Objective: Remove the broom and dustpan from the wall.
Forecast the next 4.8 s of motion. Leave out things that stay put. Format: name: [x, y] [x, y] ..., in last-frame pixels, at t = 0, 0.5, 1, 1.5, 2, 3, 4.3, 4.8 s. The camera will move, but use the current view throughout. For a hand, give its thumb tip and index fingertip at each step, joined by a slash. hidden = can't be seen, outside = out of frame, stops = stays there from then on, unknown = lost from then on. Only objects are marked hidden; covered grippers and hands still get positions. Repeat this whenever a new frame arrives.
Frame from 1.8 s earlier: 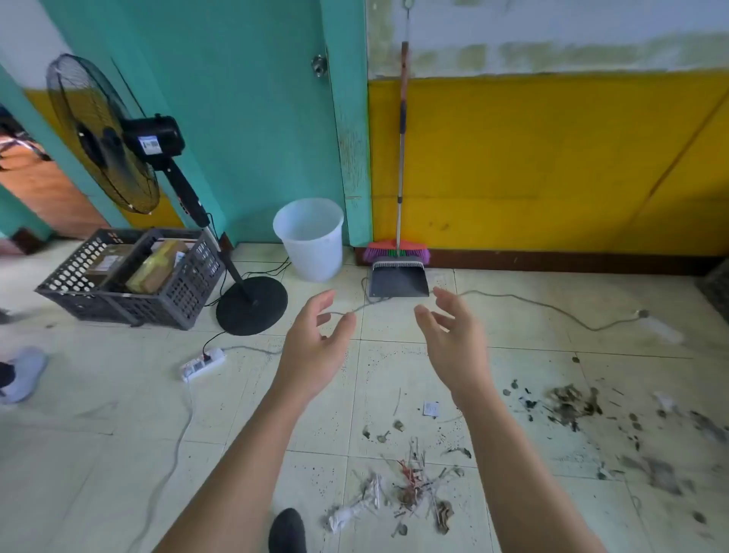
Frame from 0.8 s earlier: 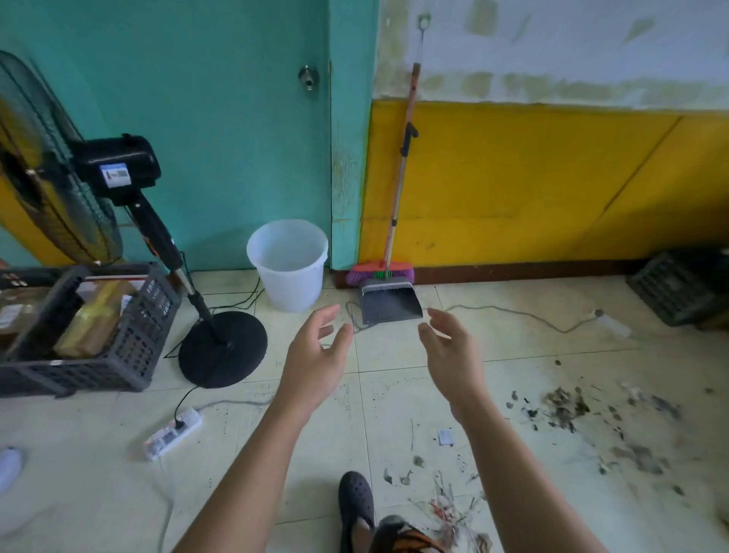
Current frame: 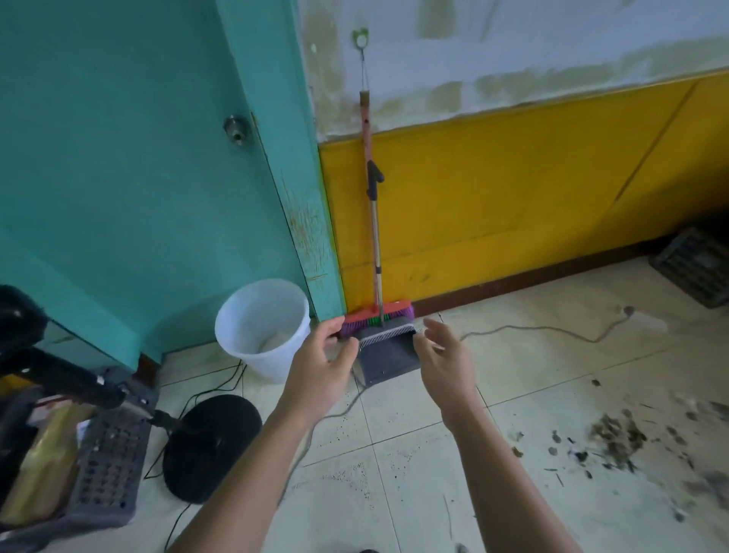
red broom with purple bristles: [375, 234] [375, 234] [375, 234] [375, 234] [375, 234] [376, 237] [381, 246] [399, 244]
gray long-handled dustpan: [387, 350] [387, 350] [387, 350] [387, 350] [387, 350] [387, 350] [388, 235] [364, 271]
left hand: [355, 336]/[348, 314] [343, 261]/[338, 248] [326, 187]/[325, 181] [354, 121]/[350, 119] [364, 73]/[363, 74] [362, 71]/[366, 73] [384, 157]/[377, 162] [384, 192]/[384, 191]
right hand: [420, 333]/[423, 317] [386, 270]/[396, 261] [367, 200]/[377, 197] [384, 133]/[387, 133] [376, 83]/[374, 85] [371, 71]/[374, 69] [382, 66]/[373, 75] [384, 73]/[371, 73]

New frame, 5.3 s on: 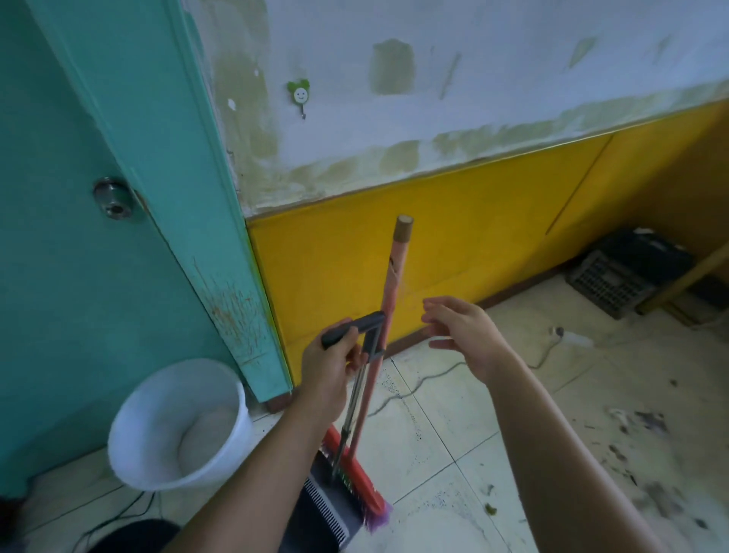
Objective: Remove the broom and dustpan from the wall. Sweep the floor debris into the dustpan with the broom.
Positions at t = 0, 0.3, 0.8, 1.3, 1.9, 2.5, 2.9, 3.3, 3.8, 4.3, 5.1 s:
red broom with purple bristles: [372, 376] [387, 408] [409, 455] [462, 486] [534, 487] [420, 477] [426, 537] outside outside outside outside
gray long-handled dustpan: [321, 507] [323, 531] [378, 504] [426, 551] outside outside outside outside outside outside outside
left hand: [357, 335]/[356, 326] [367, 349]/[378, 350] [381, 357]/[393, 371] [457, 399]/[468, 435] [449, 490]/[442, 522] outside outside outside outside outside unknown
right hand: [424, 309]/[421, 307] [412, 297]/[410, 278] [433, 359]/[466, 396] [543, 452]/[637, 543] [694, 453]/[676, 485] outside outside outside outside outside outside

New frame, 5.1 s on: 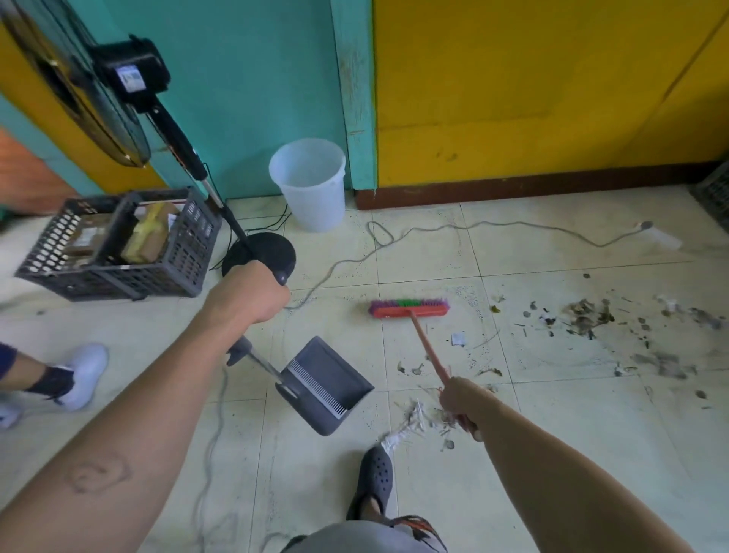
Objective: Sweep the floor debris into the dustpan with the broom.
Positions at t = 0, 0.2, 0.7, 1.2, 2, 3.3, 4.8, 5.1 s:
red broom with purple bristles: [428, 348] [431, 373] [460, 511] [457, 481] [439, 505] outside [606, 357] [655, 343]
gray long-handled dustpan: [322, 385] [321, 440] outside outside outside outside [675, 472] [726, 464]
pile of white and red paper scraps: [427, 420] [427, 420] [427, 420] [427, 420] [427, 420] [624, 476] [648, 413] [648, 413]
left hand: [273, 285]/[262, 298] [258, 333]/[252, 348] [234, 500]/[218, 513] outside outside [566, 523]/[576, 536] [601, 418]/[610, 424] [635, 384]/[652, 393]
right hand: [453, 402]/[458, 406] [473, 426]/[474, 434] outside [529, 529]/[532, 535] [517, 539]/[515, 543] outside [698, 357]/[691, 355] outside

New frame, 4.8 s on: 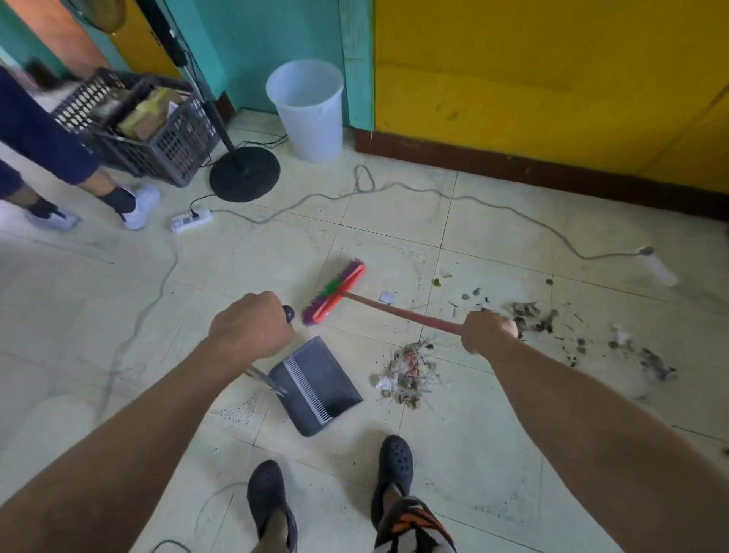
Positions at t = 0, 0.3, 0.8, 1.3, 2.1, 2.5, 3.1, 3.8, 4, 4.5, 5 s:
red broom with purple bristles: [399, 311] [456, 317] [492, 354] [476, 386] [507, 280] [564, 252] [692, 297] [578, 364] [550, 390] [550, 361] [522, 289]
gray long-handled dustpan: [313, 385] [358, 395] [364, 373] [292, 378] [423, 337] [545, 273] [616, 268] [488, 336] [427, 361] [376, 395] [402, 361]
pile of white and red paper scraps: [404, 374] [404, 374] [404, 374] [381, 401] [412, 387] stops
pile of dry leaf bits: [530, 318] [530, 318] [530, 318] [530, 318] [530, 318] [530, 318] [530, 318] [511, 334] [487, 355] [469, 373] [469, 373]
left hand: [274, 320]/[270, 323] [325, 306]/[322, 313] [348, 300]/[348, 302] [335, 277]/[334, 274] [423, 226]/[416, 233] [527, 208]/[524, 209] [591, 209]/[601, 211] [488, 249]/[486, 254] [465, 258]/[456, 262] [418, 276]/[414, 279] [395, 281]/[392, 284]
right hand: [476, 338]/[478, 337] [546, 354]/[548, 350] [580, 413]/[580, 415] [575, 423]/[595, 432] [592, 314]/[608, 324] [635, 284]/[648, 287] outside [582, 441]/[586, 453] [583, 470]/[581, 473] [633, 409]/[637, 426] [560, 334]/[553, 338]

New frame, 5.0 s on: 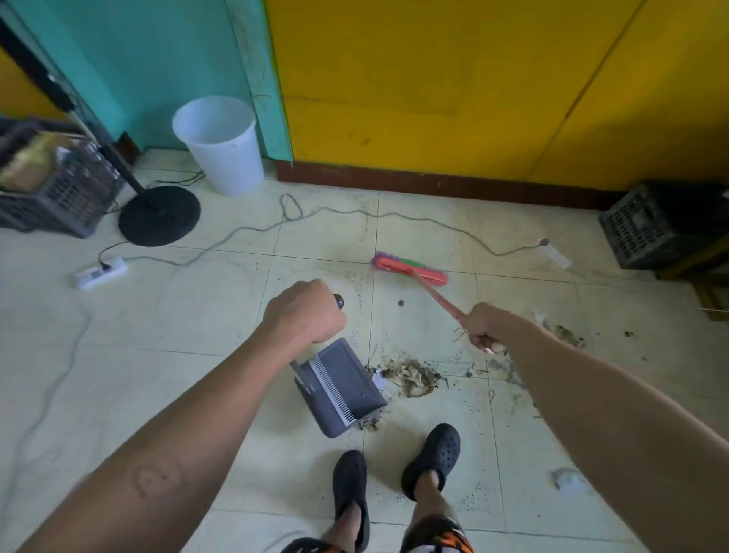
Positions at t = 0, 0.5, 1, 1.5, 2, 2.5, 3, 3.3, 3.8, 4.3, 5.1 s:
red broom with purple bristles: [439, 298] [426, 330] [459, 352] [479, 311] [499, 278] [548, 281] [633, 300] [698, 337] outside [670, 391] [585, 419]
gray long-handled dustpan: [338, 388] [335, 382] [354, 395] [396, 376] [494, 303] [581, 279] [636, 294] [662, 302] [691, 321] [634, 359] [509, 415]
left hand: [321, 313]/[318, 317] [343, 301]/[330, 313] [377, 284]/[370, 286] [408, 261]/[398, 270] [483, 234]/[476, 243] [550, 234]/[557, 234] [618, 227]/[614, 232] [659, 239]/[650, 241] [690, 267]/[686, 267] [639, 275]/[628, 272] [568, 304]/[548, 304]
right hand: [475, 332]/[470, 337] [456, 355]/[454, 346] [525, 372]/[522, 375] [553, 356]/[553, 353] [551, 310]/[544, 304] [610, 325]/[606, 324] [714, 340]/[708, 344] outside outside [709, 466]/[694, 456] [626, 456]/[606, 452]

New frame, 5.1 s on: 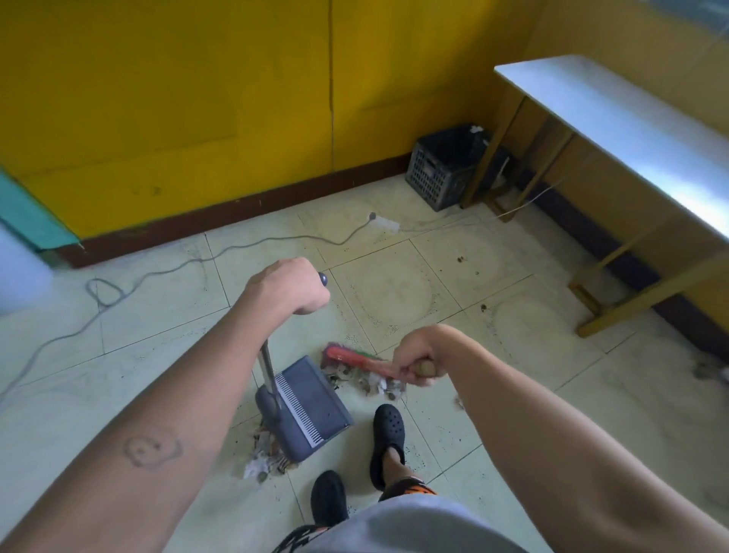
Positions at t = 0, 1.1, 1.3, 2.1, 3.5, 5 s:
red broom with purple bristles: [382, 367] [580, 315] [592, 305] [573, 322] [401, 414] [519, 479]
gray long-handled dustpan: [302, 409] [483, 371] [515, 367] [527, 354] [294, 518] [399, 475]
pile of dry leaf bits: [319, 388] [319, 388] [319, 388] hidden [318, 428] hidden
crumpled white paper: [470, 397] [470, 397] [470, 397] [470, 397] [383, 489] hidden
crumpled brown paper: [465, 361] [465, 361] [465, 361] [465, 361] [372, 455] hidden
left hand: [312, 286]/[296, 293] [469, 297]/[458, 299] [495, 294]/[488, 294] [513, 301]/[507, 305] [337, 365]/[323, 370] [428, 388]/[420, 389]
right hand: [416, 380]/[406, 384] [612, 344]/[601, 337] [621, 333]/[599, 319] [604, 355]/[596, 346] [423, 412]/[410, 419] [521, 528]/[526, 488]

